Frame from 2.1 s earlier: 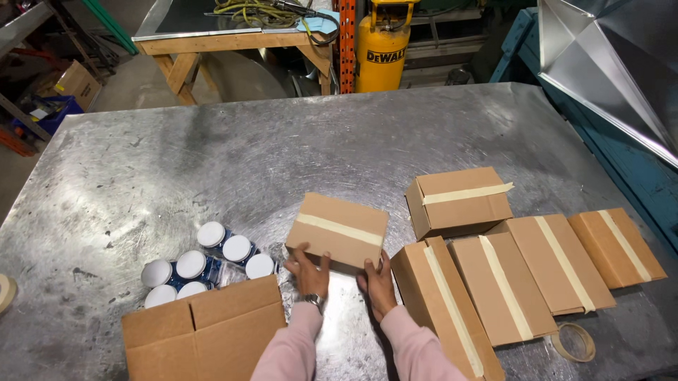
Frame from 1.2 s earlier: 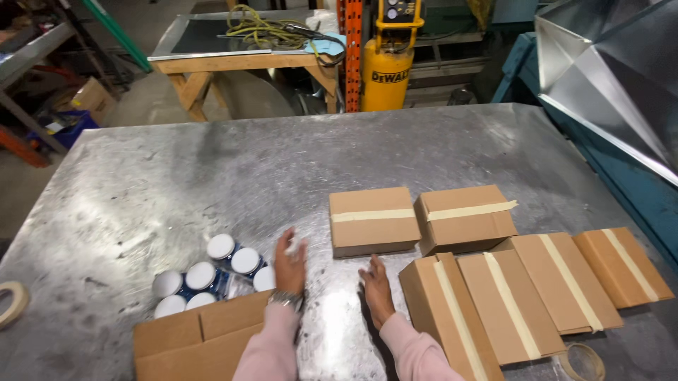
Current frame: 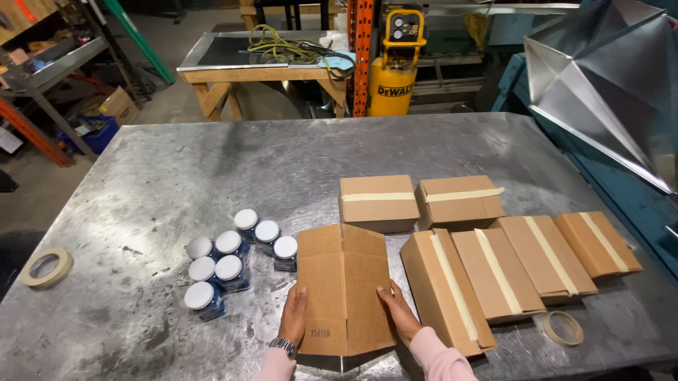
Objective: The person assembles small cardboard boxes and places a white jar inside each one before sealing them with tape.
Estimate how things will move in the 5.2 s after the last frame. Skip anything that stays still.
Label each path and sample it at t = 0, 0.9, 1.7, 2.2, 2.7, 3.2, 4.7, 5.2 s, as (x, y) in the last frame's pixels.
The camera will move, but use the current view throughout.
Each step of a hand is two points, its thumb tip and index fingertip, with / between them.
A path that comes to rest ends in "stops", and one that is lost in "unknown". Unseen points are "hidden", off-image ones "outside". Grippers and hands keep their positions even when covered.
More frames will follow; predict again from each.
small printed cardboard box: (342, 289) (358, 286) (342, 285) (354, 292) (355, 289) (353, 288) (354, 282) (358, 286)
left hand: (303, 290)/(307, 282) (334, 292)/(321, 272) (310, 316)/(309, 312) (300, 272)/(307, 272) (305, 283)/(290, 247) (308, 284)/(325, 240) (345, 290)/(341, 266) (347, 295)/(342, 272)
right hand: (381, 288)/(388, 279) (387, 288)/(371, 282) (394, 306)/(393, 290) (401, 274)/(406, 269) (404, 272)/(398, 269) (395, 289)/(398, 289) (367, 311)/(365, 291) (364, 321)/(358, 296)

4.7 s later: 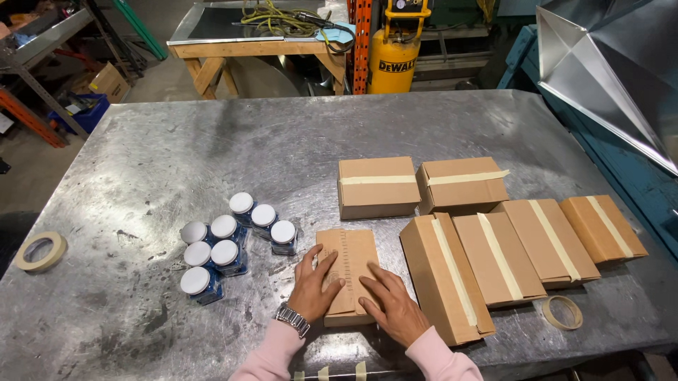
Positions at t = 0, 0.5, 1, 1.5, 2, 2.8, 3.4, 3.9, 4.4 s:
small printed cardboard box: (347, 275) (350, 275) (348, 279) (346, 283) (349, 283) (348, 285) (346, 286) (353, 289) (358, 288)
masking tape strip: (361, 371) (361, 371) (361, 371) (361, 371) (361, 371) (361, 371) outside (332, 364) (344, 290)
left hand: (340, 278)/(336, 253) (342, 283)/(338, 259) (343, 297)/(341, 274) (346, 309)/(346, 287) (349, 314)/(347, 296) outside outside (324, 354)/(323, 351) (343, 253)/(343, 255)
right hand: (362, 300)/(360, 280) (359, 310)/(353, 285) (348, 318)/(347, 290) (350, 318)/(356, 294) (357, 319)/(348, 298) (360, 318)/(348, 299) (358, 319)/(347, 301) (364, 320)/(354, 304) (373, 322)/(355, 304)

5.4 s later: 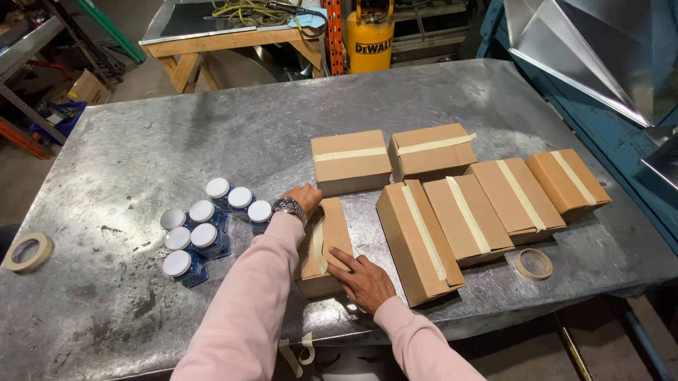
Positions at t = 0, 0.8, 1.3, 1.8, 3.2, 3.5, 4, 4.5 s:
small printed cardboard box: (323, 247) (321, 245) (317, 246) (314, 247) (316, 237) (327, 243) (333, 234) (329, 240)
left hand: (306, 206)/(310, 201) (331, 246)/(315, 228) (344, 285)/(331, 252) (330, 302)/(330, 268) (293, 278)/(294, 261) (305, 286)/(306, 281) (299, 230)/(284, 220) (273, 247)/(277, 244)
right hand: (345, 279)/(329, 266) (340, 275)/(334, 253) (341, 278)/(337, 253) (329, 255)/(320, 234) (361, 228)/(345, 229) (362, 244)/(362, 240) (354, 245)/(375, 231) (378, 239)/(377, 238)

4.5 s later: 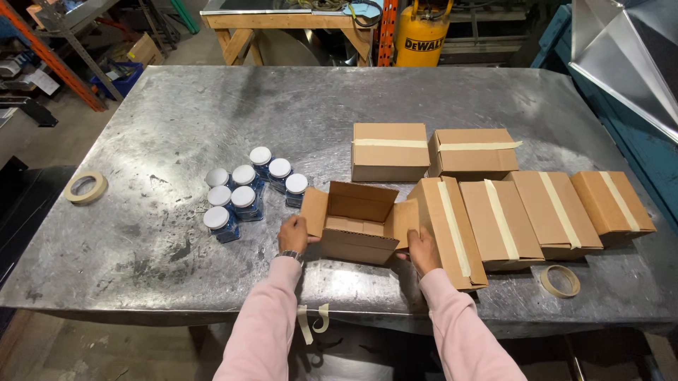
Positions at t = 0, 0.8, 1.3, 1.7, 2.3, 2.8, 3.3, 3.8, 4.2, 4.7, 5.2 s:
small printed cardboard box: (358, 223) (352, 233) (349, 231) (345, 233) (347, 228) (348, 229) (351, 228) stops
white-lidded blue jar: (297, 189) (297, 189) (297, 189) (297, 189) (296, 188) (283, 178) (351, 216) (353, 235) (351, 224) stops
left hand: (304, 221)/(308, 219) (339, 269)/(315, 230) (337, 262)/(314, 230) (333, 267)/(309, 227) (293, 198)/(298, 177) (290, 188)/(281, 166) (349, 229)/(348, 202) (350, 248)/(352, 222) (350, 229)/(353, 209) (287, 219)/(290, 208) (324, 224)/(309, 184)
right hand: (407, 230)/(405, 230) (385, 237)/(384, 195) (379, 213)/(376, 199) (377, 204)/(375, 198) (379, 204)/(374, 196) (380, 205)/(375, 197) (380, 204)/(376, 197) (380, 204)/(375, 197) (380, 204)/(377, 196) (404, 213)/(415, 205) (389, 257)/(374, 231)

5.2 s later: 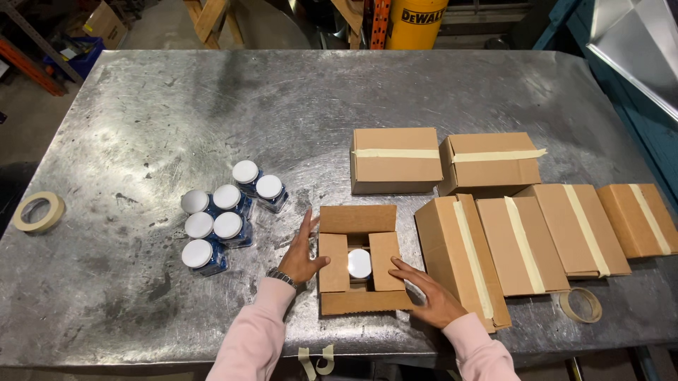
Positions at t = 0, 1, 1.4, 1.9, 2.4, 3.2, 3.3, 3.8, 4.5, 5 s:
masking tape strip: (306, 363) (306, 363) (306, 363) (306, 363) (306, 363) outside outside (375, 266) (374, 258) (369, 262)
left hand: (329, 259)/(309, 212) (333, 268)/(335, 251) (334, 267)/(333, 252) (302, 283)/(301, 284) (305, 376)/(301, 373) outside outside (344, 256)/(344, 254) (337, 253)/(336, 252) (336, 257)/(324, 245)
right hand: (409, 304)/(389, 273) (392, 286)/(387, 261) (389, 290)/(390, 257) (388, 293)/(387, 258) (387, 294)/(389, 261) (387, 295)/(388, 262) (388, 295)/(388, 262) (394, 294)/(390, 266) stops

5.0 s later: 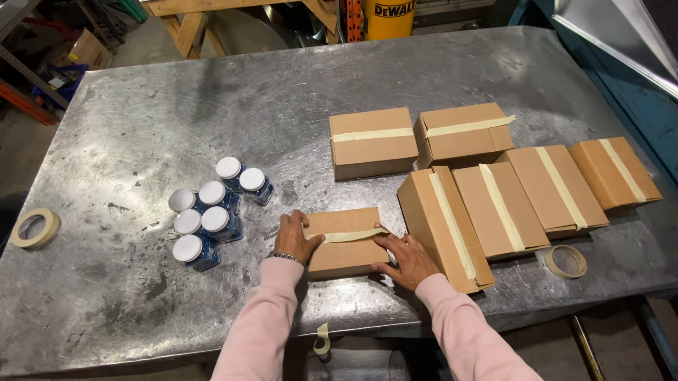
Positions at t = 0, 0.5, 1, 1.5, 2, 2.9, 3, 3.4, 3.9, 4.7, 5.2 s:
small printed cardboard box: (343, 242) (343, 241) (342, 240) (339, 241) (339, 242) (347, 244) (348, 244) (373, 218) (377, 204) (380, 196) (382, 197)
masking tape strip: (350, 236) (352, 235) (347, 237) (342, 238) (338, 238) (347, 241) (347, 240) (374, 213) (380, 199) (381, 191) (383, 191)
left hand: (321, 239)/(308, 228) (323, 244)/(323, 242) (333, 260)/(328, 240) (323, 259)/(324, 239) (316, 251)/(305, 232) (321, 228)/(312, 208) (322, 228)/(314, 212) (355, 223)/(338, 221) (364, 212)/(348, 213) (369, 205)/(350, 203) (373, 211)/(352, 203)
right hand: (374, 265)/(374, 240) (357, 273)/(366, 251) (336, 273)/(338, 241) (354, 269)/(367, 238) (359, 260)/(374, 230) (366, 264)/(395, 267) (361, 268)/(371, 275) (380, 235)/(401, 217) (392, 219)/(405, 201) (400, 221)/(410, 208) (402, 220)/(414, 208)

